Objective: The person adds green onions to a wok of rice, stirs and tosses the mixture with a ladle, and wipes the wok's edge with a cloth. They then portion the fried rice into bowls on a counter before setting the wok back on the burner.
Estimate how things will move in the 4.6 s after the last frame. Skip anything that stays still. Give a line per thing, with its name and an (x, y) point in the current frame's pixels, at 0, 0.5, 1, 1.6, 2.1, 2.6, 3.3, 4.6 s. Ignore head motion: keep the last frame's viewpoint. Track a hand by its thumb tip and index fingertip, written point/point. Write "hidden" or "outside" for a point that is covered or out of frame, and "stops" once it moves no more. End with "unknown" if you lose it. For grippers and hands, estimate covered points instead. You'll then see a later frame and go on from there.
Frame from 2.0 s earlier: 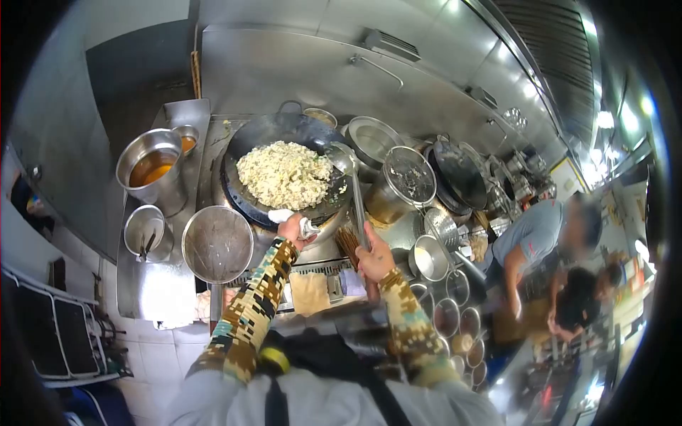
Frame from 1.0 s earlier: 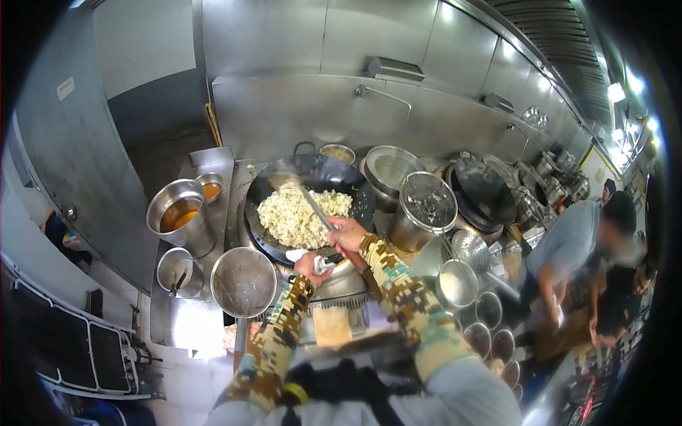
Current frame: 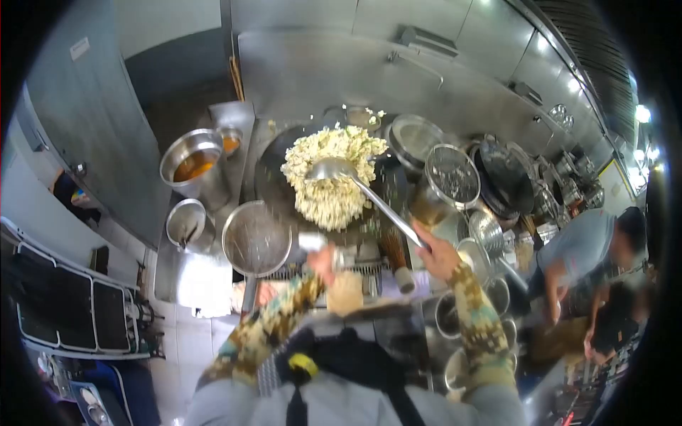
large black wok: (332, 187) (330, 197) (328, 183) (334, 192) (349, 188) (351, 192) (373, 204) (340, 189)
long metal ladle with wooden handle: (386, 209) (379, 217) (438, 210) (364, 251) (370, 255) stops
white cloth: (322, 248) (324, 275) (307, 235) (308, 257) (306, 250) (309, 255) (331, 259) (312, 225)
left hand: (339, 253)/(344, 252) (335, 267)/(341, 265) (323, 239)/(322, 241) (328, 276)/(326, 260) (318, 258)/(320, 250) (319, 257)/(318, 253) (345, 265)/(332, 261) (323, 235)/(319, 226)
right hand: (423, 254)/(420, 228) (411, 260)/(408, 235) (438, 228)/(434, 229) (379, 265)/(371, 260) (382, 351)/(382, 352) (387, 389)/(384, 392) (390, 402)/(386, 402) outside

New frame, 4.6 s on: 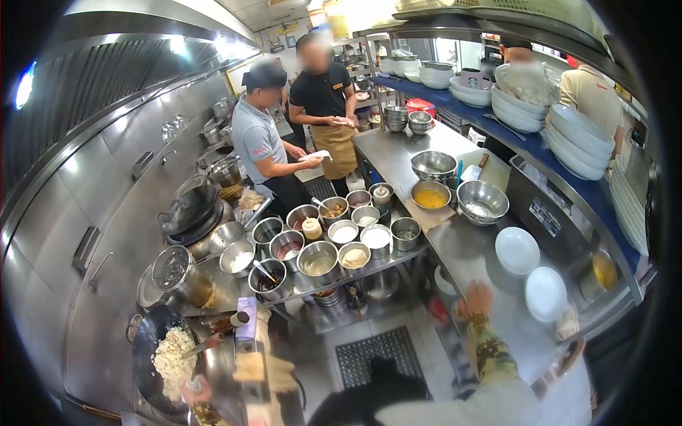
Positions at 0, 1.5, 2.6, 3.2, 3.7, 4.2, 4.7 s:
large black wok: (166, 359) (166, 353) (174, 354) (285, 393) (445, 339) (481, 323) (459, 362)
long metal ladle with wooden handle: (200, 347) (208, 348) (207, 366) (335, 408) (499, 363) (582, 298) (542, 286)
white cloth: (194, 384) (206, 393) (207, 403) outside (405, 412) (443, 396) outside
left hand: (201, 378)/(196, 380) (211, 385)/(208, 383) (208, 396)/(209, 397) outside (413, 410)/(421, 405) (450, 392)/(454, 392) outside/(441, 425)
right hand: (462, 301)/(475, 281) (227, 335)/(222, 333) (208, 365)/(214, 368) outside (518, 377)/(520, 379) (585, 309)/(586, 314) (541, 319)/(546, 297)

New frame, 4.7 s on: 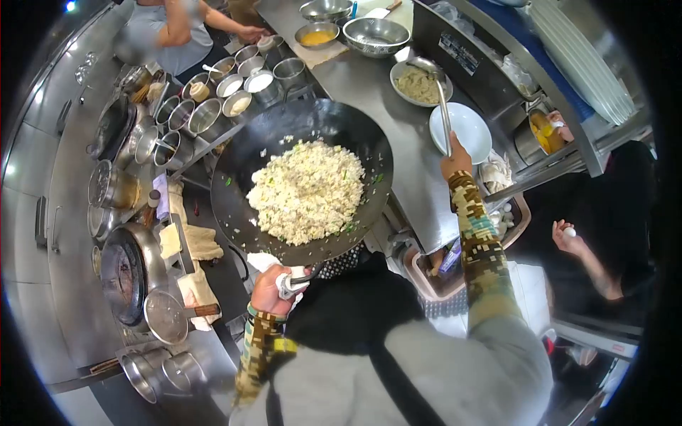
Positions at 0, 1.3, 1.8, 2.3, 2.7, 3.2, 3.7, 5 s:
large black wok: (302, 183) (258, 262) (290, 296) (373, 264) (376, 296) (331, 288) (276, 316) (367, 234)
long metal ladle with wooden handle: (444, 115) (282, 292) (344, 320) (514, 273) (493, 200) (477, 219) (393, 307) (520, 243)
white cloth: (278, 273) (266, 321) (291, 355) (353, 333) (353, 361) (322, 345) (290, 374) (335, 316)
left hand: (285, 267)/(295, 265) (273, 317)/(277, 318) (300, 350)/(307, 348) (361, 330)/(369, 327) (361, 355)/(365, 356) (329, 349)/(335, 346) (301, 375)/(307, 371) (343, 312)/(354, 309)
right hand: (448, 156)/(453, 130) (302, 312)/(299, 301) (378, 337)/(370, 332) (529, 286)/(526, 298) (488, 234)/(495, 209) (468, 262)/(478, 229) (405, 356)/(411, 323) (526, 279)/(522, 255)

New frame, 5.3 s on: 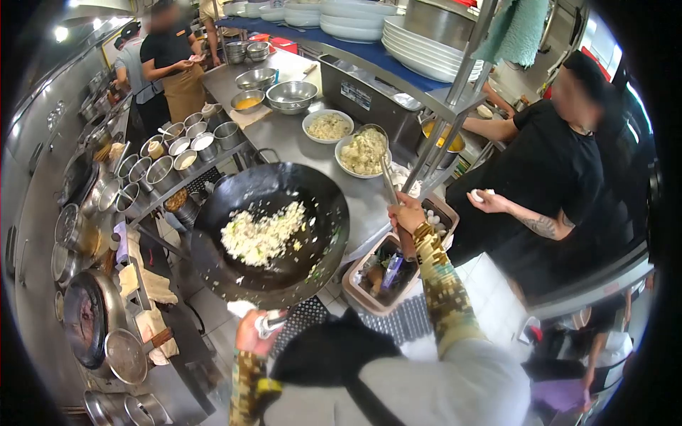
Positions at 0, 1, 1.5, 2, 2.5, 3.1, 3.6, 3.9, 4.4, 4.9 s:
large black wok: (271, 235) (231, 306) (225, 288) (205, 296) (209, 300) (246, 297) (251, 243) (240, 253) (206, 259) (194, 219)
long metal ladle with wooden handle: (390, 186) (381, 181) (329, 202) (277, 276) (246, 292) (276, 314) (348, 133) (346, 135) (336, 130) (331, 143)
white cloth: (256, 316) (236, 371) (236, 355) (232, 362) (248, 371) (245, 356) (245, 322) (239, 325) (207, 319) (185, 286)
left hand: (261, 312)/(268, 307) (237, 364)/(247, 366) (240, 349)/(247, 346) (234, 342)/(239, 339) (250, 366)/(254, 363) (254, 350)/(260, 348) (250, 317)/(259, 315) (241, 318)/(251, 317) (210, 314)/(218, 316) (189, 280)/(197, 280)
right hand: (389, 208)/(387, 196) (385, 220)/(386, 196) (356, 262)/(350, 234) (312, 317)/(302, 287) (274, 330)/(266, 306) (309, 320)/(299, 319) (357, 148)/(352, 141) (348, 151)/(344, 148) (337, 151)/(336, 142) (339, 175)/(338, 156)

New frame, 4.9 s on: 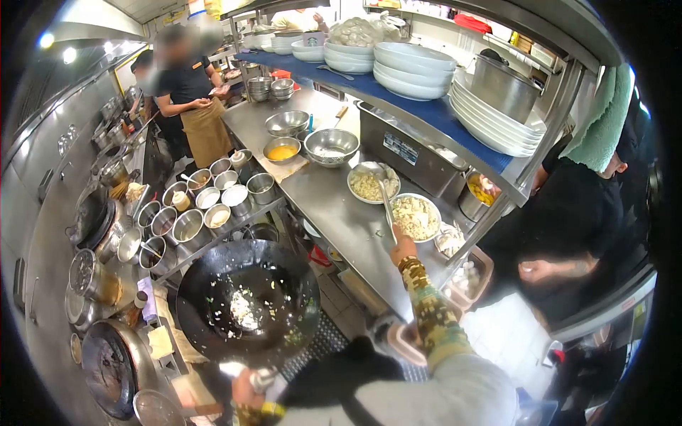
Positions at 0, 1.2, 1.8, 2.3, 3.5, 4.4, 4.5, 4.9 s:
large black wok: (248, 304) (352, 187) (351, 179) (344, 178) (210, 241) (99, 374) (96, 368) (100, 356)
long metal ladle with wooden handle: (388, 211) (375, 191) (366, 182) (401, 195) (277, 257) (109, 336) (112, 352) (116, 350)
white cloth: (247, 375) (316, 248) (315, 236) (311, 241) (212, 342) (132, 396) (130, 392) (127, 388)
left hand: (252, 369)/(260, 368) (322, 247)/(324, 246) (322, 241)/(323, 238) (321, 244)/(322, 241) (207, 334)/(209, 336) (129, 387)/(129, 385) (124, 386)/(126, 384) (121, 390)/(122, 380)
right hand: (397, 246)/(395, 225) (412, 234)/(405, 213) (398, 232)/(397, 209) (427, 243)/(427, 227) (343, 296)/(336, 274) (147, 337)/(125, 323) (135, 347)/(117, 340) (130, 341)/(126, 338)

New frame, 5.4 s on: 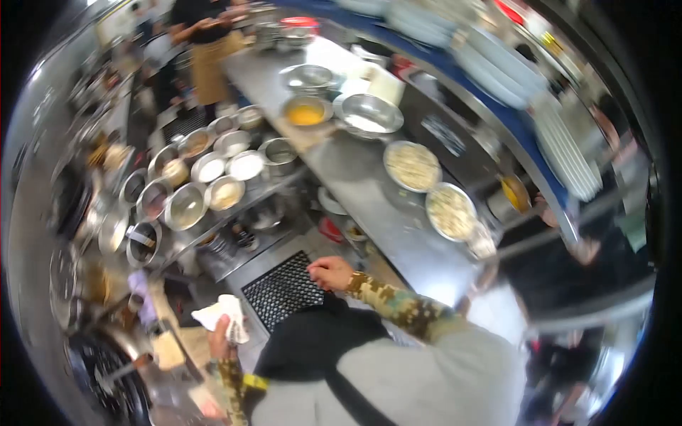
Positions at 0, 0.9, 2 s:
white cloth: (224, 316) (292, 275) (290, 284)
left hand: (227, 319)/(231, 310) (305, 282)/(301, 275) (304, 291)/(300, 289)
right hand: (315, 269)/(312, 270) (405, 198)/(404, 193) (398, 225)/(396, 224)

